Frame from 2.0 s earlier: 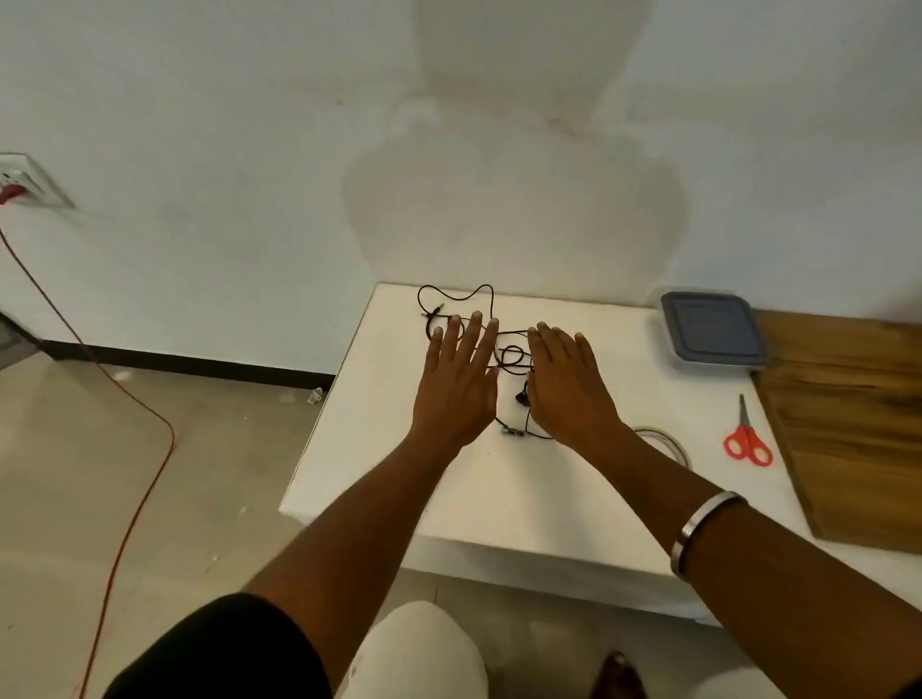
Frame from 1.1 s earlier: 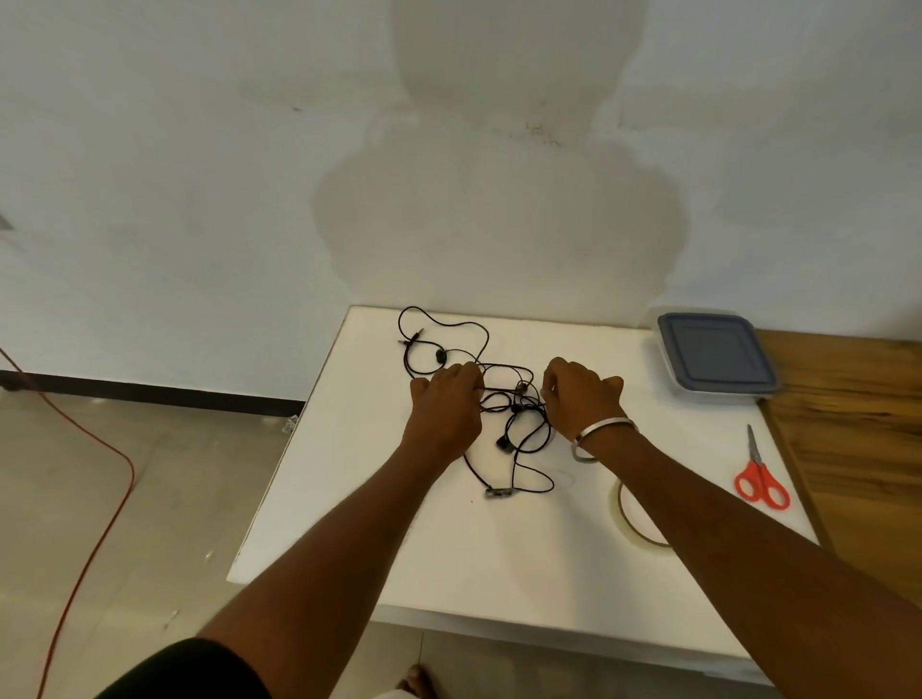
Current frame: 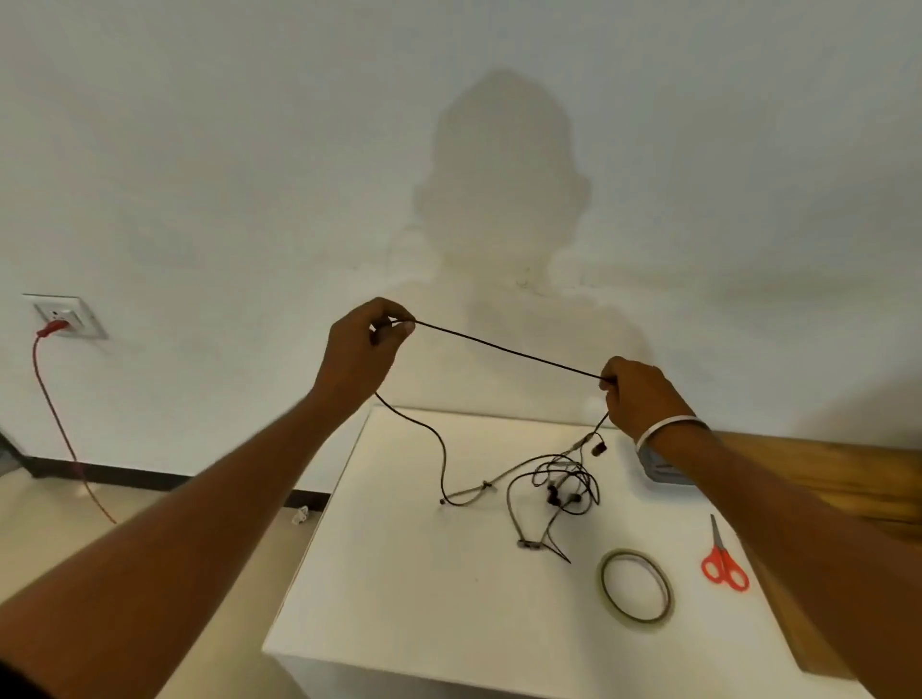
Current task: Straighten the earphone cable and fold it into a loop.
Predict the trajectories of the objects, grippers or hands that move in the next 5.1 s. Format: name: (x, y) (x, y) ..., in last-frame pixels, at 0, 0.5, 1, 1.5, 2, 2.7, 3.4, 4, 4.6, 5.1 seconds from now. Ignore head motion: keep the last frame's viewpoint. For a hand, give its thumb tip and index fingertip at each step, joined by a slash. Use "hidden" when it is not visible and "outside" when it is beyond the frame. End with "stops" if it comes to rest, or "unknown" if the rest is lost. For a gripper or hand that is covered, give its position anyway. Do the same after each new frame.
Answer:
black wired earphones with angled plug: (507, 350) (503, 346) (559, 344) (540, 399) (544, 472) (553, 461) (571, 457) (570, 446) (569, 467) (573, 480)
black wired earphones with straight plug: (553, 497) (553, 497) (546, 501) (543, 505) (537, 500) (543, 505) (466, 483) (463, 497) stops
left hand: (407, 325)/(409, 325) (391, 340)/(390, 349) (556, 401)/(578, 381) (529, 367)/(548, 370) (479, 450)/(458, 439) (545, 475)/(543, 467) (438, 461)/(438, 467) (521, 486)/(543, 477) (423, 563)/(444, 530) (606, 520)/(594, 499)
right hand: (617, 385)/(605, 385) (620, 350)/(610, 349) (569, 305)/(554, 299) (531, 452)/(520, 443) (556, 420)/(542, 425) (565, 395)/(546, 399) (680, 380)/(659, 370) (655, 365)/(630, 371) (617, 432)/(599, 437) (579, 441)/(566, 437)

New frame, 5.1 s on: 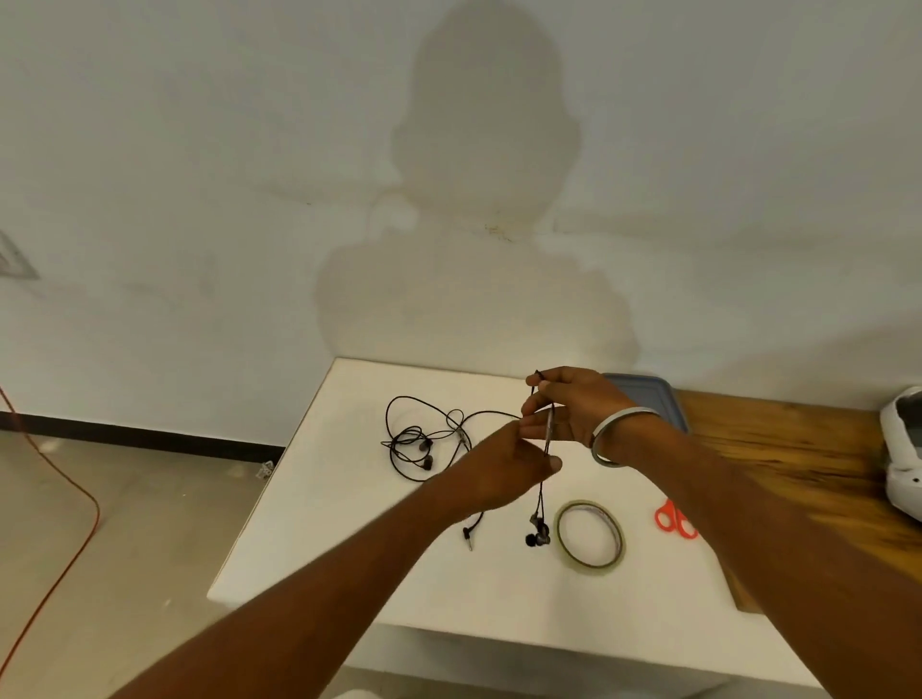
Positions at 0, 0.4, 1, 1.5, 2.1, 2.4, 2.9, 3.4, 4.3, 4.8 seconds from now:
black wired earphones with angled plug: (519, 418) (537, 432) (519, 457) (508, 477) (472, 421) (452, 421) (449, 463) (469, 481) (477, 432) (457, 445)
left hand: (561, 468)/(552, 449) (522, 468)/(545, 492) (526, 459)/(544, 489) (515, 448)/(538, 468) (461, 370)/(491, 369) (422, 347)/(451, 340) (435, 390)/(461, 394) (470, 455)/(496, 487) (467, 388)/(495, 394) (462, 396)/(489, 398)
right hand: (540, 390)/(527, 387) (580, 401)/(582, 409) (520, 430)/(510, 462) (540, 460)/(520, 419) (497, 489)/(491, 504) (501, 518)/(490, 528) (485, 544)/(474, 553) (510, 429)/(500, 445) (502, 472)/(488, 483) (476, 525)/(454, 520)

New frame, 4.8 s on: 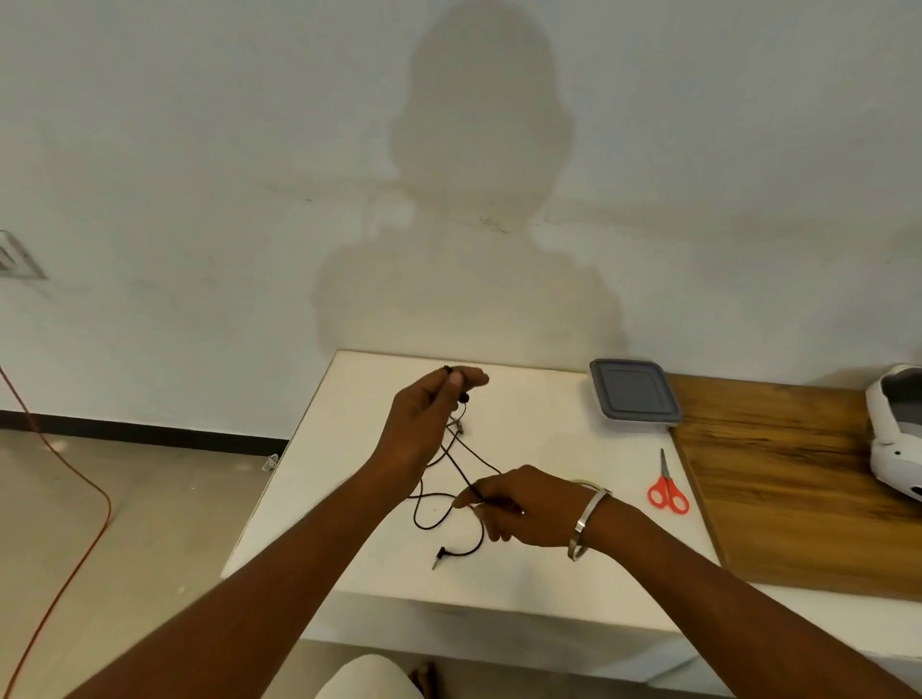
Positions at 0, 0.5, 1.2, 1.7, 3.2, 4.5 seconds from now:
black wired earphones with angled plug: (455, 425) (468, 445) (478, 413) (457, 416) (472, 412) (448, 371)
left hand: (459, 378)/(484, 380) (468, 420)/(486, 449) (470, 368)/(505, 380) (457, 370)/(487, 386) (466, 367)/(496, 380) (426, 323)/(456, 333)
right hand: (475, 501)/(454, 497) (498, 425)/(490, 418) (496, 427)/(488, 446) (468, 500)/(457, 509) (474, 491)/(453, 489) (484, 462)/(469, 476)

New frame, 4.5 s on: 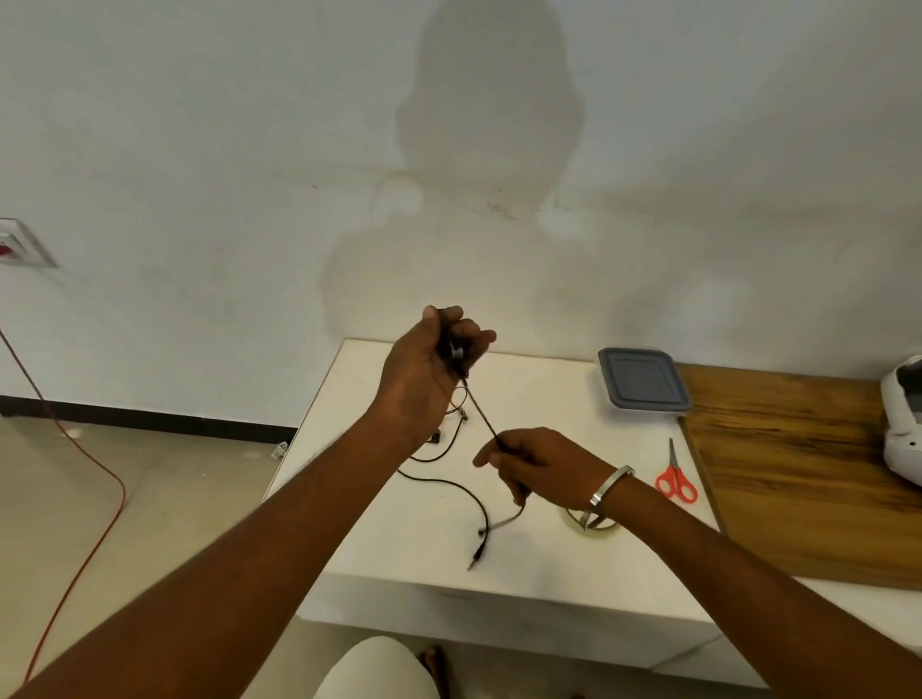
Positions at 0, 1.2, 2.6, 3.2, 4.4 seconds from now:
black wired earphones with angled plug: (457, 357) (501, 408) (495, 407) (508, 418) (479, 426)
left hand: (434, 309)/(465, 319) (490, 364)/(508, 401) (485, 373)/(524, 383) (490, 384)/(516, 403) (468, 388)/(474, 417)
right hand: (492, 449)/(477, 462) (519, 413)/(509, 424) (477, 414)/(489, 419) (492, 411)/(496, 400) (496, 429)/(496, 424)

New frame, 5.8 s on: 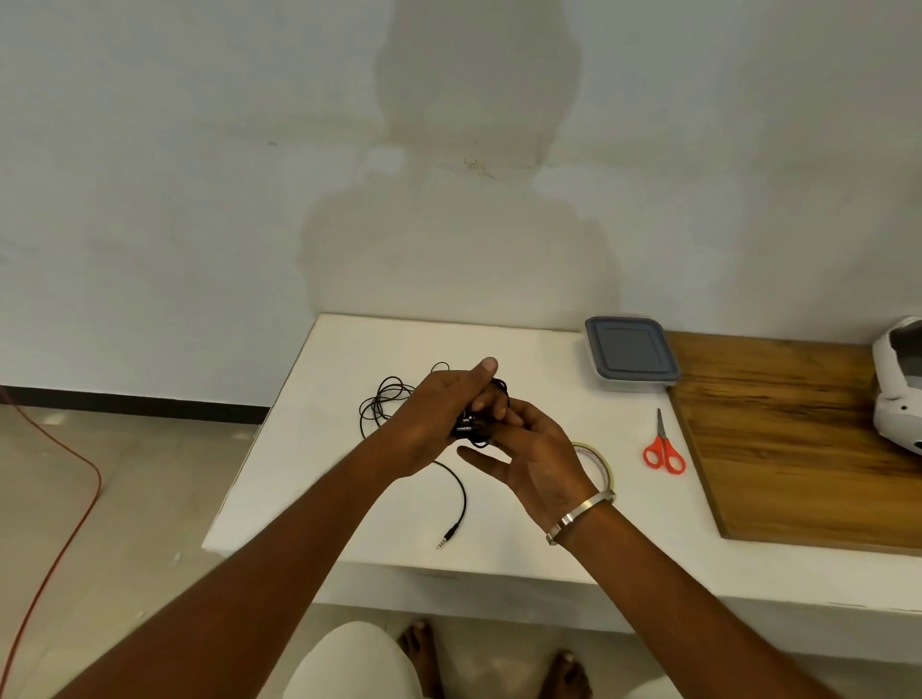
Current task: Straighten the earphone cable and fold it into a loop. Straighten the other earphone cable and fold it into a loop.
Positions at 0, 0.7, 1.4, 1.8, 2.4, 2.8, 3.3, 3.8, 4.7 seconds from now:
black wired earphones with angled plug: (480, 418) (520, 411) (538, 389) (540, 390) (524, 385) stops
black wired earphones with straight plug: (389, 406) (389, 406) (389, 406) (389, 406) (389, 406) (389, 406) (398, 407) (394, 407) (396, 364)
left hand: (492, 360)/(476, 409) (512, 367)/(504, 407) (523, 381)/(517, 378) (529, 378)/(520, 373) (436, 377)/(442, 365) (369, 413)/(377, 402) (384, 422)/(383, 409) (379, 409)/(383, 408) (374, 356)/(393, 344)
right hand: (480, 429)/(478, 408) (535, 396)/(524, 383) (548, 379)/(551, 374) (550, 381)/(555, 370) (504, 378)/(498, 363) (430, 443)/(435, 440) (418, 405)/(427, 398) (407, 411)/(407, 394) (520, 273)/(503, 274)

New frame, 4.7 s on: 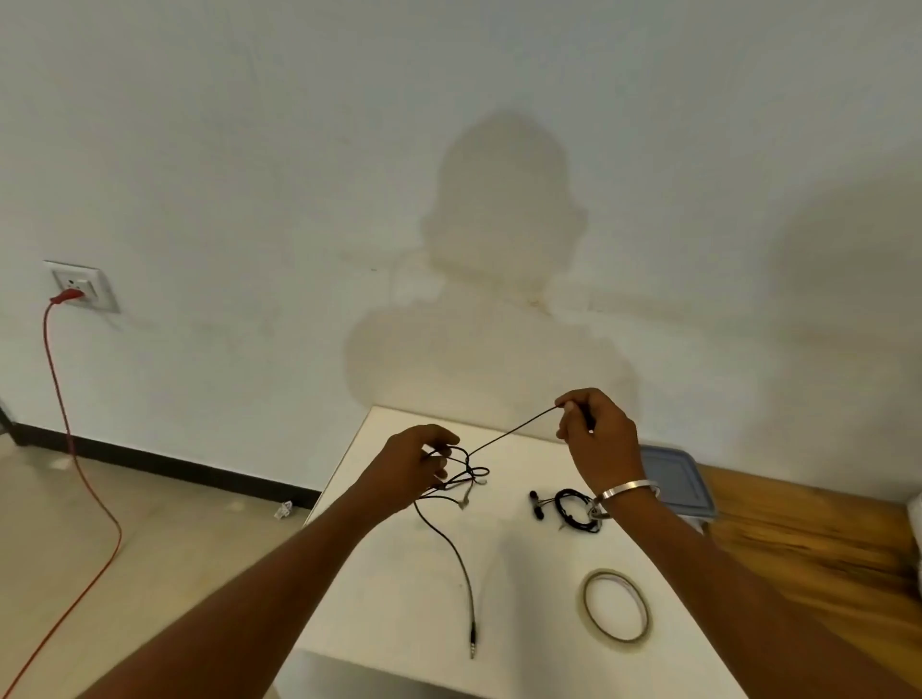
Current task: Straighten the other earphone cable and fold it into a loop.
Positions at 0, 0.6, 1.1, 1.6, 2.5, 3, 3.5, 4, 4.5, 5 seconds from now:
black wired earphones with straight plug: (461, 473) (490, 490) (532, 477) (518, 471) (511, 521) (521, 491) (528, 446) (571, 467) (563, 482) (542, 471)
left hand: (438, 461)/(456, 453) (502, 431)/(506, 460) (465, 406)/(465, 443) (459, 436)/(460, 471) (511, 481)/(517, 480) (462, 452)/(475, 450) (432, 423)/(427, 431) (389, 430)/(385, 452) (429, 497)/(426, 485) (563, 510)/(571, 522)
right hand: (577, 406)/(563, 405) (530, 478)/(522, 453) (534, 455)/(528, 440) (557, 441)/(542, 432) (543, 470)/(537, 458) (598, 472)/(581, 474) (654, 470)/(644, 474) (707, 488)/(690, 480) (595, 460)/(584, 468) (566, 444)/(546, 452)

